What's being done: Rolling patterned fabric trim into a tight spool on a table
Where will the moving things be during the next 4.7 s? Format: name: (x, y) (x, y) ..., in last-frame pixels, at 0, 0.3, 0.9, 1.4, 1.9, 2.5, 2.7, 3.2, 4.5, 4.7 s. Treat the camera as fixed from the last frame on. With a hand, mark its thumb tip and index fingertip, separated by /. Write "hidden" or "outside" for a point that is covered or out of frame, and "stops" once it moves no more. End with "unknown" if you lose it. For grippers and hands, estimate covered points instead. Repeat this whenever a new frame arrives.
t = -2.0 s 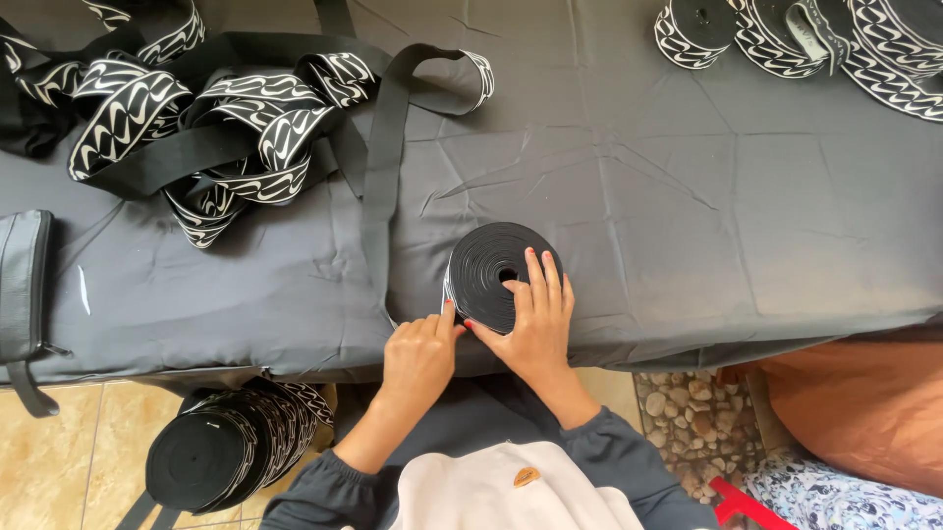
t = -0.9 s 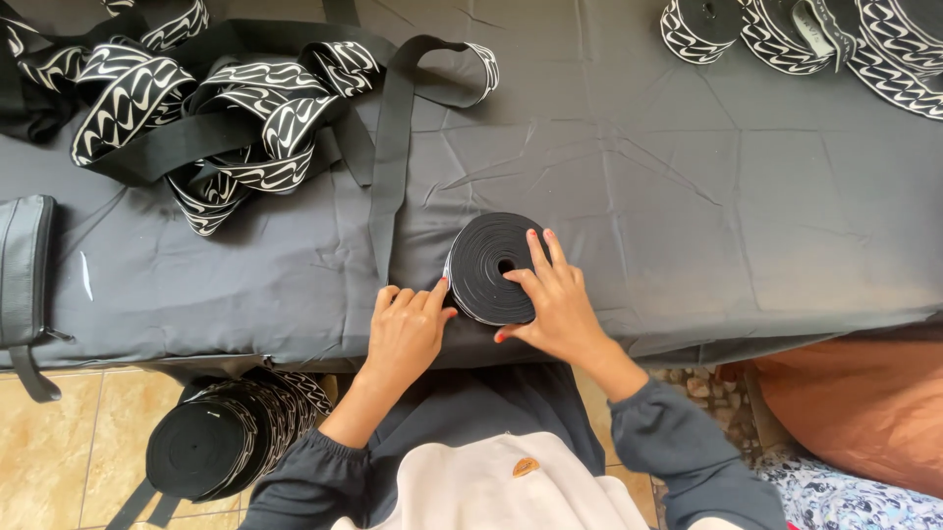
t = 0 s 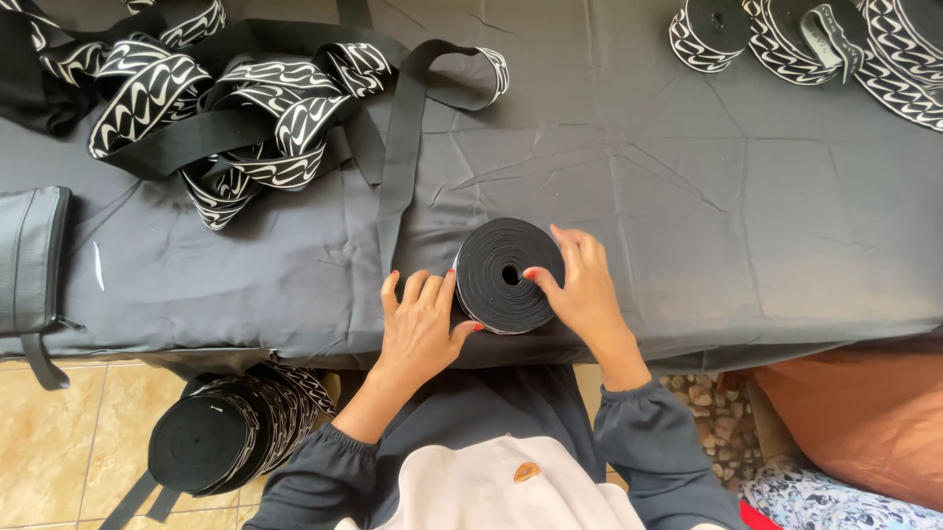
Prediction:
large spool of black patterned trim: (510, 275) (511, 276) (512, 279) (507, 268) (497, 299) (498, 287) stops
loose black and white patterned trim strip: (405, 121) (407, 122) (410, 129) (426, 137) (420, 142) (417, 136) (417, 136) (416, 144) (413, 142) (411, 129)
left hand: (475, 328)/(451, 274) (468, 321)/(451, 271) (459, 333)/(452, 291) (470, 327)/(494, 269) (498, 292)/(476, 254) (490, 244)/(487, 193) (444, 228)/(426, 233) (429, 287)/(424, 266) (463, 272)/(452, 245) (463, 273)/(455, 245)
right hand: (523, 276)/(546, 236) (507, 357)/(493, 294) (508, 337)/(493, 300) (507, 317)/(498, 273) (511, 244)/(495, 240) (503, 263)/(508, 232) (503, 261)/(508, 233) (500, 259)/(495, 228) (443, 214)/(432, 212) (484, 179)/(474, 165)

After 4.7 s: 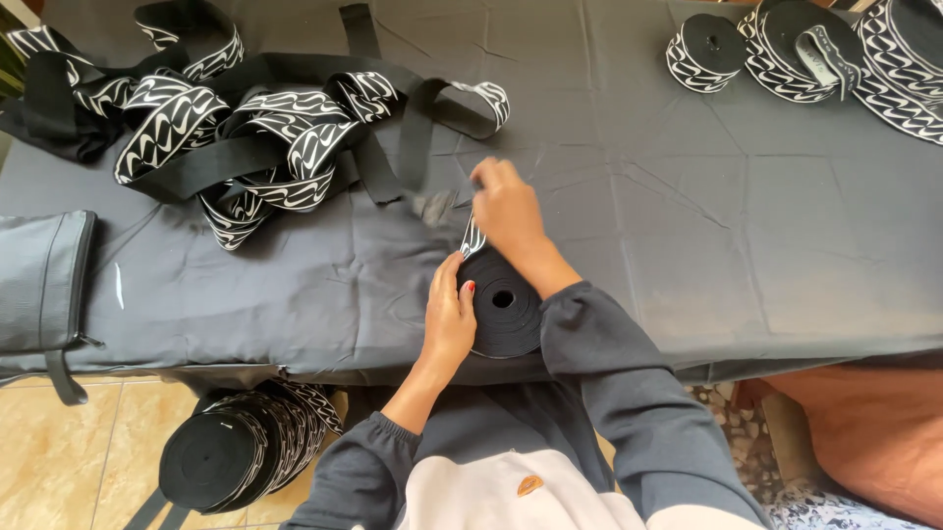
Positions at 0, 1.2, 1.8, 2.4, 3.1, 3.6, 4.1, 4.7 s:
large spool of black patterned trim: (501, 300) (505, 301) (503, 306) (499, 300) (493, 294) (497, 289) (486, 274) (478, 281)
loose black and white patterned trim strip: (417, 144) (495, 136) (512, 176) (513, 190) (512, 187) (511, 184) (495, 200) (487, 202)
left hand: (467, 283)/(460, 255) (466, 286)/(473, 253) (460, 290)/(484, 259) (451, 290)/(457, 247) (551, 312)/(545, 248) (510, 353)/(544, 286) (529, 311)/(514, 245) (512, 351)/(540, 292)
right hand: (488, 192)/(478, 178) (516, 230)/(513, 227) (578, 292)/(576, 292) (529, 341)/(551, 288) (544, 313)/(555, 284) (544, 315)/(555, 292) (534, 313)/(540, 306) (557, 278)/(551, 284)

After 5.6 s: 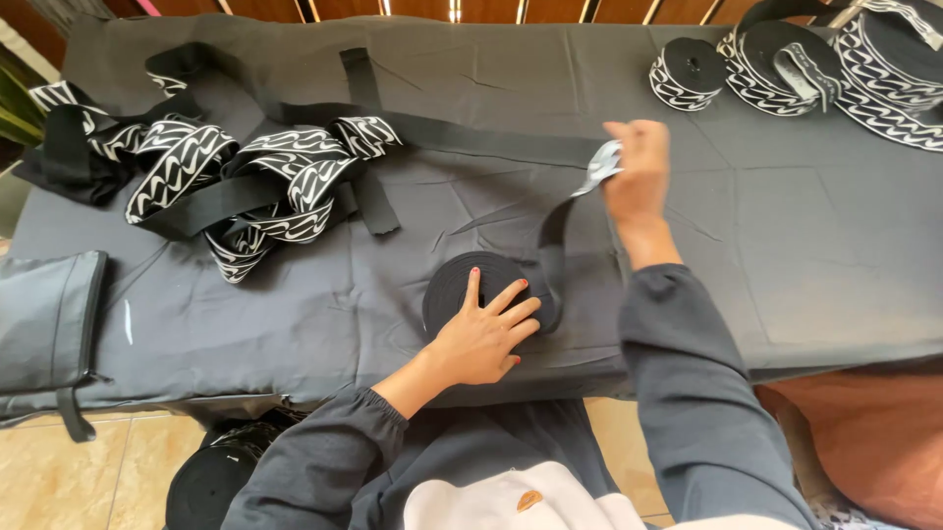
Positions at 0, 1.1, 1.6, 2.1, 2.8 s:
large spool of black patterned trim: (477, 302) (469, 298) (447, 290) (448, 288) (444, 283)
loose black and white patterned trim strip: (567, 152) (643, 194) (629, 188) (618, 185) (610, 182)
left hand: (514, 359)/(531, 327) (514, 342)/(523, 310) (503, 346)/(511, 268) (485, 336)/(507, 277) (433, 357)/(434, 289)
right hand: (619, 144)/(609, 126) (535, 344)/(536, 324) (521, 332)/(518, 327) (514, 342)/(511, 333) (511, 337)/(504, 327)

